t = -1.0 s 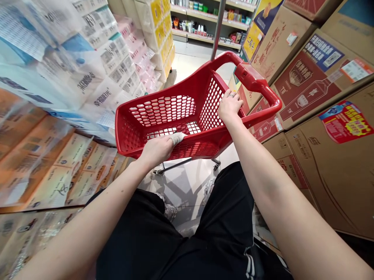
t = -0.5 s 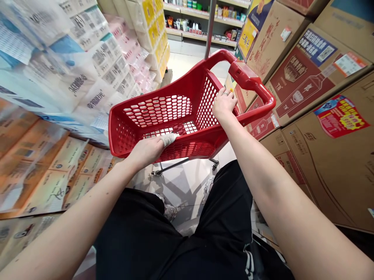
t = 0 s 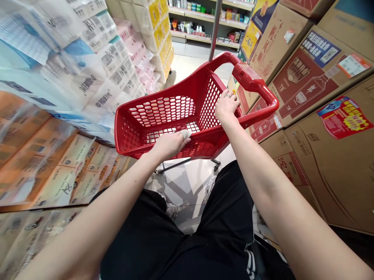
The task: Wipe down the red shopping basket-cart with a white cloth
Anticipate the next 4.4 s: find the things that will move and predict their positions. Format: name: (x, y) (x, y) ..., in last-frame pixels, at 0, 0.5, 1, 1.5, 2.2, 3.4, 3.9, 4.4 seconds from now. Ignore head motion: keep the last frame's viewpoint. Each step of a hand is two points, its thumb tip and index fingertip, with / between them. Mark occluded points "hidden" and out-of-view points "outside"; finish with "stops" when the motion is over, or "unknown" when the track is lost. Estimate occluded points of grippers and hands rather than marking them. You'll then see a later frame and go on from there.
red shopping basket-cart: (192, 115) (192, 113) (190, 113) (194, 113) (195, 110) (193, 109) (194, 109) (198, 110)
white cloth: (185, 135) (194, 130) (178, 135) (182, 132) (172, 133) (173, 132) (176, 131) (192, 135)
left hand: (189, 140)/(181, 142) (198, 134)/(190, 137) (182, 140)/(173, 144) (186, 137)/(178, 141) (177, 138)/(168, 143) (179, 134)/(170, 142) (181, 135)/(173, 142) (196, 139)/(191, 142)
right hand: (223, 98)/(227, 90) (200, 113)/(203, 107) (191, 117)/(193, 117) (193, 121)/(200, 125) (199, 118)/(202, 119) (201, 116)/(205, 117) (202, 116)/(206, 117) (209, 114)/(212, 119)

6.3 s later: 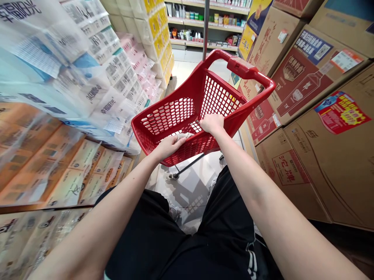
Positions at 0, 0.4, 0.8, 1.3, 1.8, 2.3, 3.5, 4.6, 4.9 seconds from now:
red shopping basket-cart: (198, 110) (197, 110) (198, 111) (196, 111) (193, 110) (194, 110) (192, 109) (190, 108) (190, 107)
white cloth: (182, 137) (179, 135) (181, 137) (181, 138) (180, 139) (176, 141) (181, 134) (162, 145) (170, 141)
right hand: (203, 120)/(206, 123) (203, 119)/(206, 122) (203, 118)/(206, 122) (203, 118)/(206, 123) (200, 118)/(207, 122) (203, 118)/(206, 122) (200, 117)/(203, 120) stops

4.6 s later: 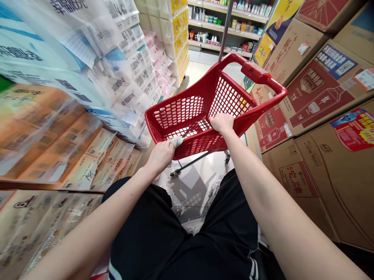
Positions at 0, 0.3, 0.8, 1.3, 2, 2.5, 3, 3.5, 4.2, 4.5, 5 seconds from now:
white cloth: (176, 142) (185, 138) (187, 135) (198, 136) (188, 142) (194, 141) (198, 139) stops
left hand: (172, 148)/(173, 147) (182, 144)/(184, 141) (184, 142)/(183, 142) (194, 144)/(195, 142) (183, 149)/(185, 148) (190, 147)/(190, 148) (194, 145)/(194, 146) (198, 144)/(195, 143) (203, 143)/(198, 142) (202, 143)/(198, 143) (201, 143)/(196, 145)
right hand: (213, 117)/(216, 121) (215, 116)/(217, 120) (207, 118)/(211, 123) (201, 126)/(207, 127) (204, 125)/(207, 126) (208, 125)/(210, 125) stops

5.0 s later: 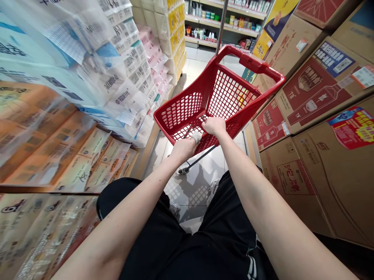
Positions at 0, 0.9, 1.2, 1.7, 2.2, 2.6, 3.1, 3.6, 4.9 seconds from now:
white cloth: (196, 137) (195, 137) (195, 136) (194, 136) (193, 137) (187, 136) (190, 137) (194, 138) (194, 134)
left hand: (198, 143)/(194, 144) (196, 143)/(194, 141) (197, 143)/(196, 138) (196, 144)/(194, 141) (194, 143)/(191, 140) (191, 139)/(190, 137) (191, 144)/(194, 137) (192, 147)/(191, 145) (196, 140)/(192, 135)

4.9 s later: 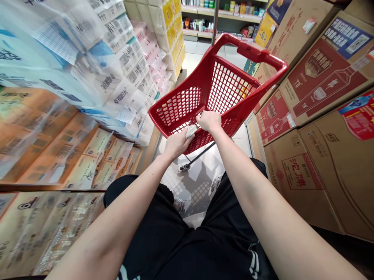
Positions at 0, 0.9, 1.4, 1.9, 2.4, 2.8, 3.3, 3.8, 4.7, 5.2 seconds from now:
left hand: (193, 136)/(189, 131) (192, 137)/(187, 136) (194, 140)/(190, 134) (193, 140)/(186, 131) (194, 134)/(188, 138) (192, 135)/(189, 138) (194, 135)/(187, 137) (191, 134)/(185, 137) (187, 142)/(187, 131) (184, 140)/(185, 137)

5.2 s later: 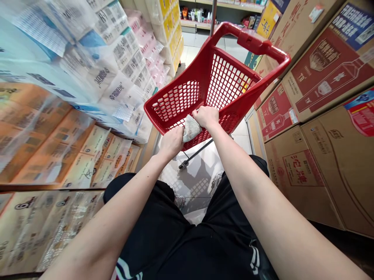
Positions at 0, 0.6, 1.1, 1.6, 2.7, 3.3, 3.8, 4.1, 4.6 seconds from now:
white cloth: (191, 128) (192, 127) (184, 127) (183, 122) (178, 135) (183, 135) (192, 132) (195, 137) (183, 131)
left hand: (183, 137)/(184, 133) (186, 138)/(187, 132) (185, 135)/(182, 131) (182, 130)/(181, 129) (180, 141)/(181, 136) (184, 140)/(184, 136) (195, 138)/(198, 132) (187, 143)/(193, 136) (189, 139)/(185, 127)
right hand: (196, 109)/(200, 114) (196, 109)/(200, 115) (196, 109)/(200, 115) (196, 109)/(200, 115) (196, 110)/(201, 116) (199, 111)/(203, 116) (191, 115)/(200, 123) (200, 117)/(207, 121) (205, 117)/(209, 120)

